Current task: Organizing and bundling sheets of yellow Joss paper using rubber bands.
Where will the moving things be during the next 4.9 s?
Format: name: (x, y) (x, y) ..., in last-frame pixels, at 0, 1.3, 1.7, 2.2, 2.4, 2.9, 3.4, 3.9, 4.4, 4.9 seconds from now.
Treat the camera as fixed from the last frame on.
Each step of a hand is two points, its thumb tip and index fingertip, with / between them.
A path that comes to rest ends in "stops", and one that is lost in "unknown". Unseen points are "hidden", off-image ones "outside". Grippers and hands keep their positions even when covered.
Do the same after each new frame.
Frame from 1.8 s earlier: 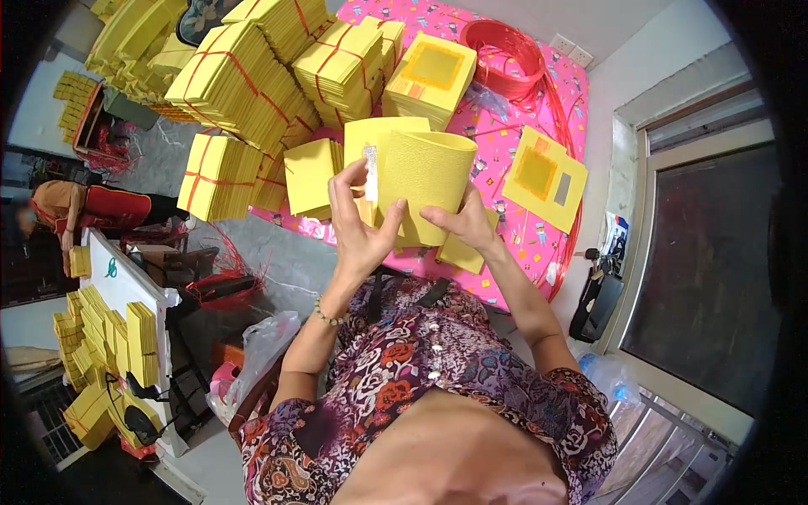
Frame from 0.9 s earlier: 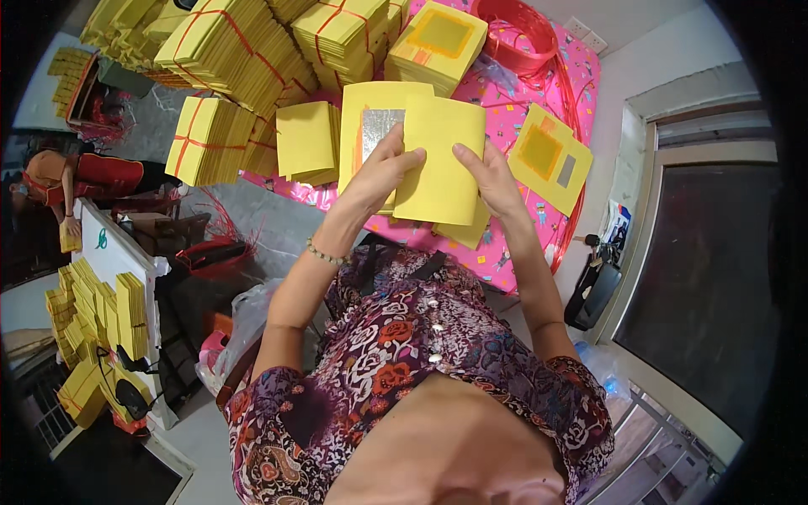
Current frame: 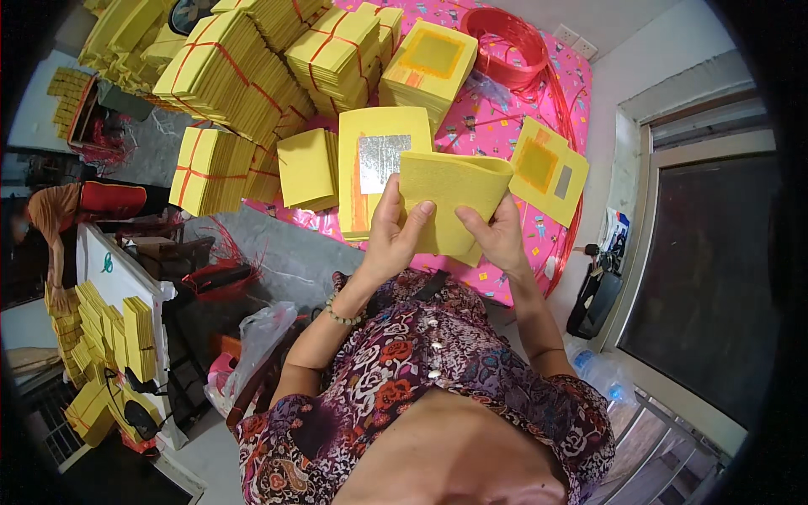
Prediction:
bunch of yellow joss paper sheets: (451, 202) (449, 190) (456, 193) (460, 215) (465, 218) (470, 215) (483, 206) (485, 216) (458, 234) (455, 229)
left hand: (431, 203)/(422, 168) (442, 171)/(440, 157) (445, 179)/(438, 152) (451, 197)/(447, 171) (457, 198)/(456, 177) (464, 189)/(466, 174) (478, 183)/(481, 171) (477, 198)/(477, 187) (451, 219)/(449, 209) (450, 225)/(439, 206)
right hand: (460, 211)/(468, 174) (465, 173)/(457, 162) (470, 178)/(467, 161) (496, 182)/(484, 174) (508, 187)/(496, 181) (500, 210)/(490, 207) (497, 227)/(487, 222) (503, 245)/(495, 241) (484, 224)/(482, 223) (476, 219)/(484, 218)

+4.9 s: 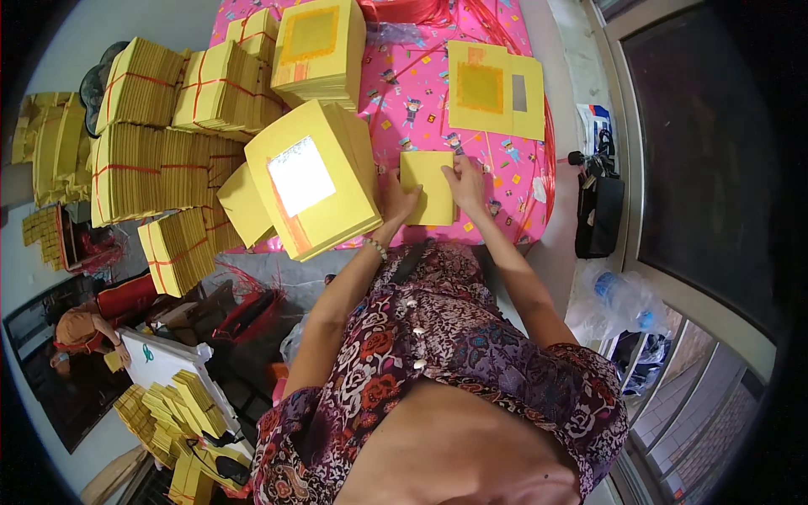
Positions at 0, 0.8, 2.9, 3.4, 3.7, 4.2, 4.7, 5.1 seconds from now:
bunch of yellow joss paper sheets: (427, 187) (428, 187) (428, 185) (424, 187) (394, 218) stops
left hand: (421, 185)/(403, 170) (420, 185)/(400, 175) (420, 221)/(410, 176) (426, 227)/(409, 173) (438, 233)/(433, 198) (329, 241)/(311, 223) (323, 240)/(301, 222) (321, 237)/(302, 222)
right hand: (445, 168)/(453, 164) (451, 178)/(457, 183) (424, 166)/(431, 143) (450, 151)/(459, 133) (414, 144)/(413, 130) (372, 212)/(355, 189) (369, 204)/(371, 198) (368, 198)/(374, 197)

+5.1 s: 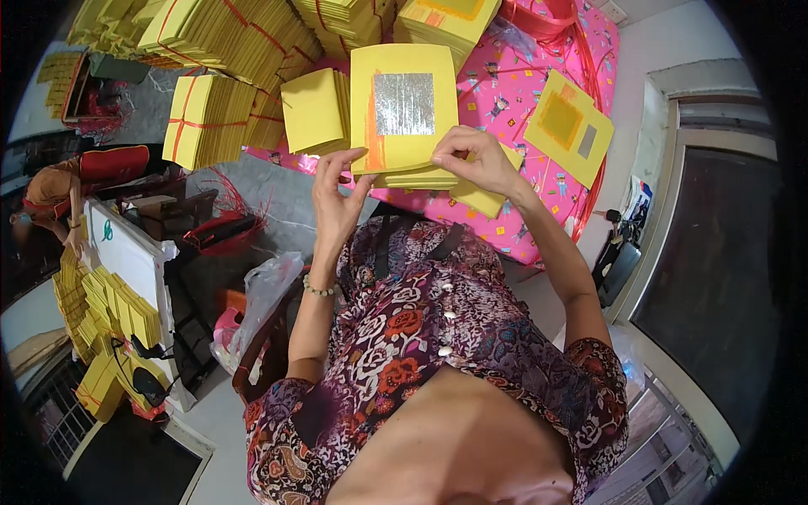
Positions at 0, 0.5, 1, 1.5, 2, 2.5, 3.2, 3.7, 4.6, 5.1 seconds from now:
bunch of yellow joss paper sheets: (404, 110) (404, 109) (403, 108) (405, 96) (455, 87) (447, 120) (447, 112) (450, 115) (462, 132) (453, 121)
left hand: (371, 176)/(361, 153) (372, 175)/(363, 152) (378, 179)/(363, 152) (380, 151)/(397, 135) (375, 145)/(390, 131) (407, 131)/(390, 90) (425, 94)/(430, 77) (429, 102)/(429, 78) (442, 120)/(439, 88) (435, 108)/(436, 90)
right hand: (440, 160)/(444, 162) (440, 159)/(442, 160) (439, 157)/(442, 159) (438, 151)/(445, 121) (436, 135)/(462, 59) (441, 162)/(435, 102) (462, 111)/(451, 96) (469, 113)/(461, 94) (493, 109)/(478, 97) (478, 93)/(459, 97)

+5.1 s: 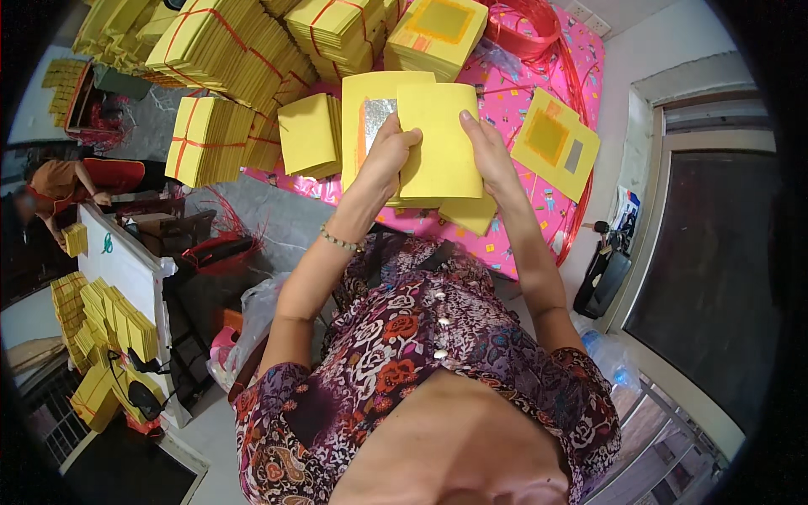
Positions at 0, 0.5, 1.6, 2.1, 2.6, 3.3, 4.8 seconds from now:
bunch of yellow joss paper sheets: (439, 141) (443, 141) (503, 169) (527, 176) (498, 215) (472, 190) (467, 194)
left hand: (422, 129)/(424, 112) (427, 132)/(426, 111) (460, 152)/(464, 130) (490, 161)/(494, 144) (466, 202)/(469, 185) (445, 180)/(445, 164) (408, 203)/(412, 192)
right hand: (463, 114)/(446, 118) (467, 116)/(452, 114) (493, 178)/(484, 171) (504, 211)/(498, 201) (511, 206)/(505, 208) (477, 185)/(485, 189) (451, 177)/(461, 152)

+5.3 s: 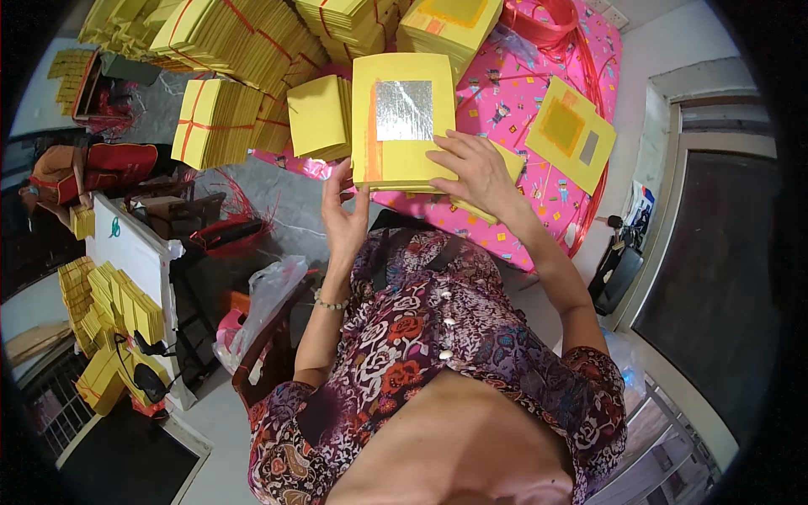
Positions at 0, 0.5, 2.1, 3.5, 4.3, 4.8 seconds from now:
bunch of yellow joss paper sheets: (404, 119) (405, 115) (405, 115) (448, 118) (450, 131) (450, 131)
left hand: (366, 184)/(348, 162) (373, 182)/(360, 165) (386, 182)/(367, 158) (414, 146)/(403, 122) (428, 128)/(429, 96) (432, 121)/(432, 97)

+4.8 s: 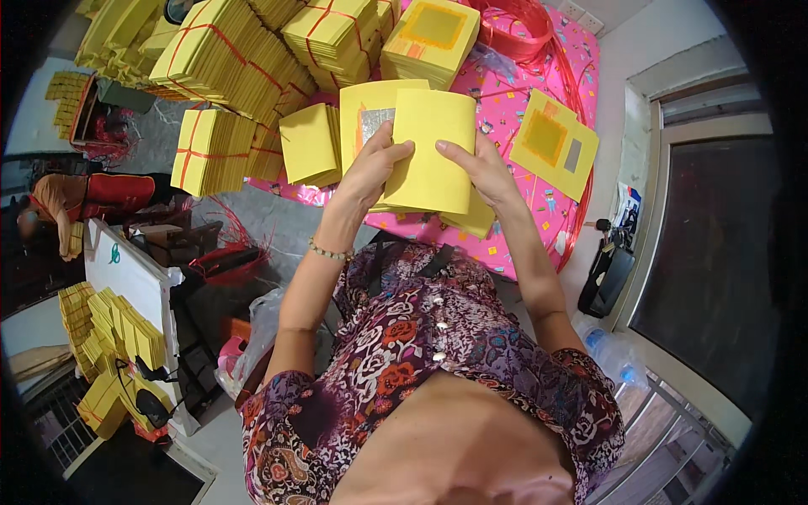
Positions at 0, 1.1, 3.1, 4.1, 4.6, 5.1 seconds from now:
bunch of yellow joss paper sheets: (432, 150) (445, 165) (469, 187) (485, 188) (474, 215) (451, 200)
left hand: (414, 142)/(414, 119) (430, 161)/(421, 132) (459, 168)/(457, 142) (481, 169)/(482, 152) (471, 196)/(475, 176) (446, 186)/(440, 173)
right hand: (440, 142)/(437, 125) (460, 162)/(460, 135) (514, 148)/(502, 142) (500, 207)/(489, 209) (511, 201)/(501, 196) (467, 207)/(469, 210)

